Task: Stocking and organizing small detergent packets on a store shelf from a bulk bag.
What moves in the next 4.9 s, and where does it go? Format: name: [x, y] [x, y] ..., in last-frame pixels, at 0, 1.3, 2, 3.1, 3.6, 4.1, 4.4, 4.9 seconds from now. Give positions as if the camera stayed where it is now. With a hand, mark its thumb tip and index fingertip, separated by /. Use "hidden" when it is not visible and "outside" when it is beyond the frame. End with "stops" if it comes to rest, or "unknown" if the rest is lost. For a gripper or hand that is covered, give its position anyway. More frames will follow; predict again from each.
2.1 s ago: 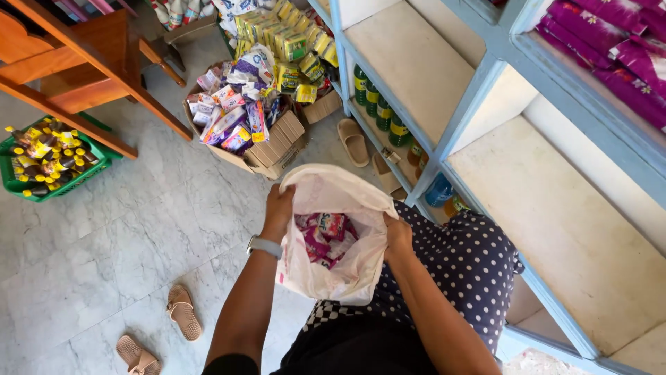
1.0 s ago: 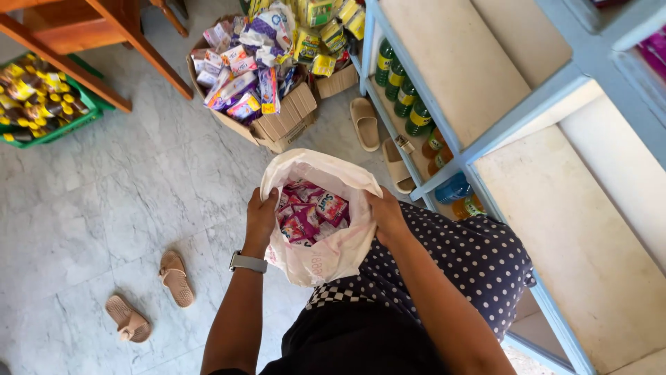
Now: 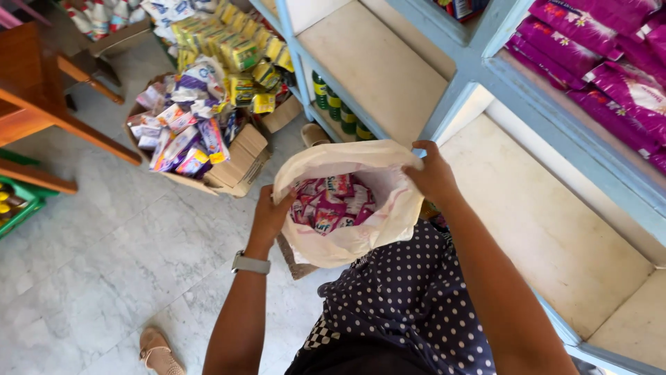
purple Surf detergent packet: hidden hidden [361, 211] [506, 279] [468, 271] [482, 259] [476, 278] [469, 271]
left hand: [288, 189]/[283, 187] [378, 209]/[381, 196] [371, 202]/[362, 195] [491, 280]/[480, 267] [472, 290]/[477, 226] [483, 273]/[495, 245] [473, 251]/[500, 245] [448, 257]/[474, 226]
right hand: [405, 168]/[416, 148] [383, 276]/[379, 260] [391, 257]/[395, 244] [530, 302]/[546, 296] [496, 278]/[500, 276] [547, 286]/[481, 250] [523, 269]/[459, 253] [481, 266]/[468, 254]

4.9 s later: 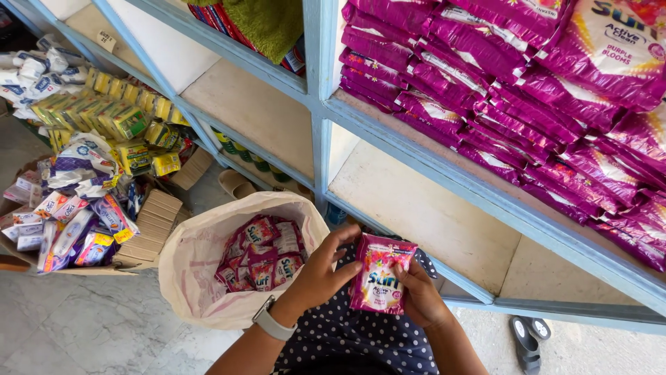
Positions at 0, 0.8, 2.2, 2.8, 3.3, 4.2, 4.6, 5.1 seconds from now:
white plastic bag: [241, 258] [241, 258] [241, 258] [241, 258] [241, 258] [256, 264] [267, 266] [260, 265]
purple Surf detergent packet: [382, 275] [372, 268] outside outside outside stops
left hand: [356, 270]/[369, 236] [375, 258]/[363, 223] [643, 3]/outside [655, 17]/outside [606, 102]/outside [273, 241]/[269, 236] [267, 259]/[252, 260] [285, 244]/[280, 245]
right hand: [395, 264]/[385, 256] [378, 269]/[385, 242] outside outside outside [303, 315]/[300, 313] [308, 319]/[305, 319] [302, 300]/[295, 296]

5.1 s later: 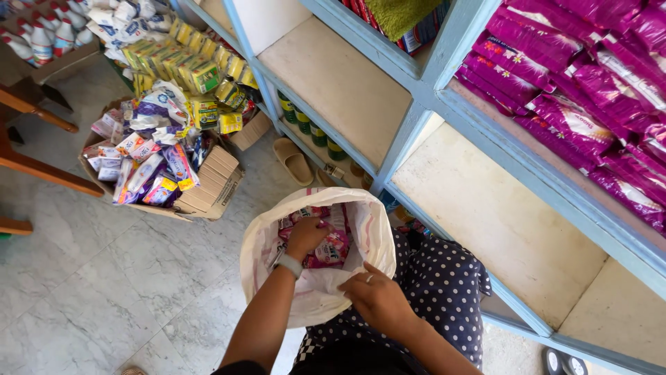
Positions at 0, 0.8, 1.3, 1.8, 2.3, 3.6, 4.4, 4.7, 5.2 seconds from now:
white plastic bag: [317, 255] [300, 246] stops
purple Surf detergent packet: [327, 248] [354, 259] [345, 250] [345, 265] [397, 281] [423, 234] outside outside outside
left hand: [330, 230]/[323, 228] [339, 259]/[339, 256] [332, 246]/[326, 241] [355, 308]/[338, 228] [378, 284]/[380, 250] [424, 240]/[401, 182] outside outside outside
right hand: [351, 296]/[344, 290] [380, 256]/[382, 234] [374, 242]/[377, 235] [374, 236]/[379, 230] [450, 224]/[377, 218] [433, 221]/[436, 205] outside outside outside

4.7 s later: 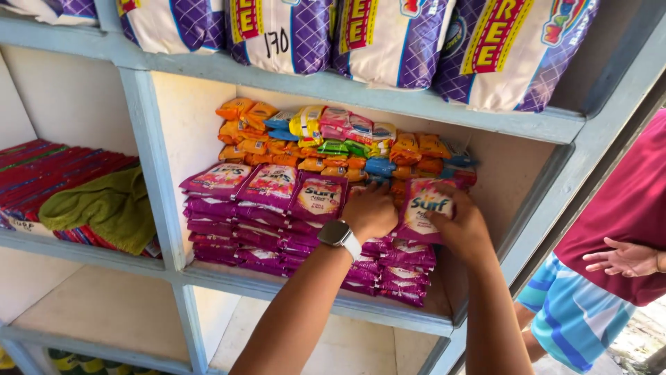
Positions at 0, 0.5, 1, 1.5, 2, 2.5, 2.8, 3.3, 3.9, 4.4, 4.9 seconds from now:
purple Surf detergent packet: [428, 209] [412, 216] [409, 218] hidden hidden hidden hidden hidden hidden hidden hidden
left hand: [391, 212]/[393, 205] [398, 203]/[390, 190] [388, 209]/[386, 187] [384, 233]/[393, 204] outside outside outside outside outside outside outside
right hand: [432, 214]/[440, 187] [416, 219]/[417, 199] [405, 215]/[399, 202] [388, 230]/[386, 193] outside outside outside outside outside outside outside

